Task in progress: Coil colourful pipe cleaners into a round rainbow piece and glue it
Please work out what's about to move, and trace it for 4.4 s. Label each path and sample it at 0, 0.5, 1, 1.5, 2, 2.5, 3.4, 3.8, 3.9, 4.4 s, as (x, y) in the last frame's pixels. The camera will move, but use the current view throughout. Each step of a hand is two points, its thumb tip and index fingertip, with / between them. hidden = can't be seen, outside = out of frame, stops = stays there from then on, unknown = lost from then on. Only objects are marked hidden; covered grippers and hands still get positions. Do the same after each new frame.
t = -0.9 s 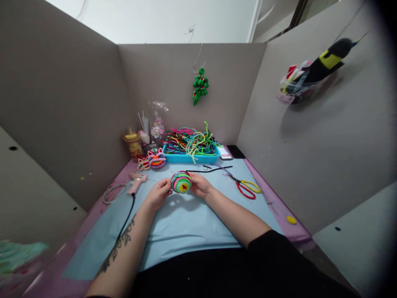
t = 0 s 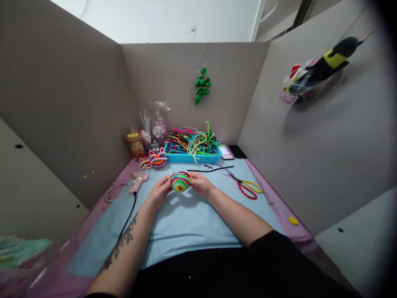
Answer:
rainbow coiled pipe cleaner dome: (181, 182) (181, 187) (178, 185) (180, 191) (179, 189) (182, 190) stops
left hand: (171, 180)/(176, 178) (174, 187)/(178, 184) (172, 184)/(174, 183) (176, 184)/(176, 188) (175, 183)/(175, 187) (179, 186)/(178, 186) (180, 186)/(178, 188) stops

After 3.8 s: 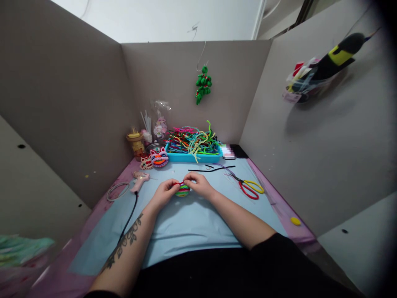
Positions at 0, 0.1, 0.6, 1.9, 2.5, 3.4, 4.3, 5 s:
rainbow coiled pipe cleaner dome: (182, 190) (183, 190) (183, 191) (180, 189) (183, 187) (174, 188) (186, 184) (184, 185)
left hand: (181, 186)/(179, 188) (181, 186)/(180, 188) (182, 187)/(181, 188) (175, 182)/(175, 185) (175, 180)/(179, 183) (173, 179)/(175, 181) (180, 192)/(179, 179) (185, 193)/(183, 178)
right hand: (185, 182)/(184, 183) (185, 182)/(184, 184) (184, 182)/(186, 185) (187, 181)/(187, 184) (186, 181)/(188, 183) (176, 201)/(170, 181) (189, 193)/(184, 174) (189, 189)/(181, 178)

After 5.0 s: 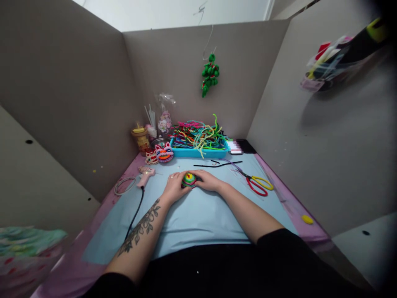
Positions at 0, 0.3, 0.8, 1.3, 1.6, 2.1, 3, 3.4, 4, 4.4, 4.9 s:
rainbow coiled pipe cleaner dome: (189, 180) (190, 180) (188, 179) (185, 175) (187, 172) (184, 166) stops
hot pink pipe cleaner: hidden hidden hidden hidden hidden hidden (187, 125) (189, 120) (198, 98) (197, 125) (205, 92)
left hand: (190, 188)/(188, 173) (191, 190)/(187, 172) (189, 187)/(185, 172) (179, 186)/(183, 173) (185, 188)/(189, 172) (197, 192)/(195, 172) (198, 194)/(198, 173) (192, 191)/(195, 174) (190, 186)/(193, 172) (189, 185)/(193, 173) (180, 174)/(178, 164)
right hand: (195, 184)/(187, 173) (198, 183)/(189, 171) (194, 183)/(188, 171) (189, 194)/(183, 175) (196, 182)/(193, 164) (197, 150)/(194, 149) (198, 131)/(196, 128) (197, 122)/(199, 123) (202, 111)/(203, 114) (204, 126)/(204, 128) (198, 111)/(199, 114)

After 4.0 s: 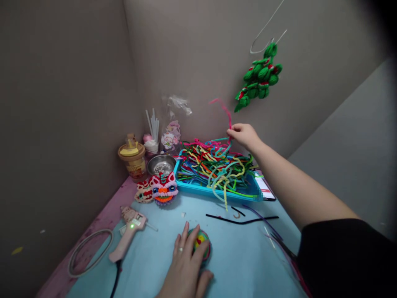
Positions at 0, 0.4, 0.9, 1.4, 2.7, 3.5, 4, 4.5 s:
hot pink pipe cleaner: (226, 110) (216, 147) (242, 104) (215, 124) (219, 144) stops
turquoise pipe cleaner: (223, 144) (219, 143) (214, 141) (225, 153) stops
left hand: (201, 269)/(209, 243) (201, 269)/(210, 247) (187, 247)/(186, 224) (193, 250)/(193, 229) (194, 251)/(194, 230) (193, 252)/(188, 227) stops
right hand: (228, 131)/(228, 134) (227, 152)/(225, 153) (225, 131)/(224, 134) (234, 135)/(231, 136) (206, 163)/(200, 162) (204, 169)/(199, 161) (191, 168)/(189, 168) (197, 166)/(193, 166)

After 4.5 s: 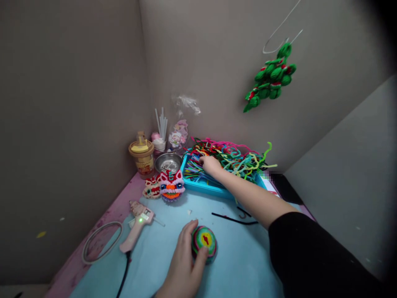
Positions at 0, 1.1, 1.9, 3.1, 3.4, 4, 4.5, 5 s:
light pink pipe cleaner: hidden hidden hidden hidden hidden hidden (185, 117) (196, 234)
left hand: (202, 249)/(197, 225) (201, 248)/(197, 225) (201, 249)/(197, 225) (201, 246)/(197, 224) (202, 249)/(200, 227) (202, 249)/(203, 230) (197, 242)/(196, 225) (181, 240)/(193, 212)
right hand: (204, 165)/(200, 164) (202, 163)/(199, 164) (199, 162)/(197, 163) (199, 165)/(194, 165) (198, 164)/(190, 159) (205, 144)/(203, 145) (204, 97)/(202, 100) (222, 236)/(218, 237)

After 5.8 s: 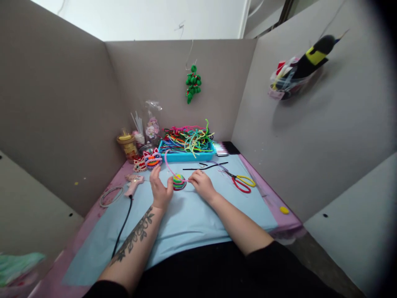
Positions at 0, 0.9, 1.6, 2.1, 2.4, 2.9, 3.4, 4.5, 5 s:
light pink pipe cleaner: (172, 171) (162, 173) (157, 178) (161, 178) (166, 175) (166, 177) (165, 176) hidden (170, 197)
left hand: (174, 178)/(168, 170) (179, 182)/(181, 179) (179, 181)/(181, 180) (182, 183)/(185, 183) (176, 179)/(178, 180) (182, 182)/(184, 182) (183, 182)/(184, 182) (181, 183)/(182, 182) (180, 183)/(180, 185)
right hand: (189, 180)/(188, 181) (224, 176)/(226, 176) (185, 179)/(185, 179) (185, 181)/(186, 178) (184, 183)/(183, 179) (185, 182)/(184, 180) (186, 181)/(185, 178) (188, 181)/(184, 181) (185, 185)/(182, 187)

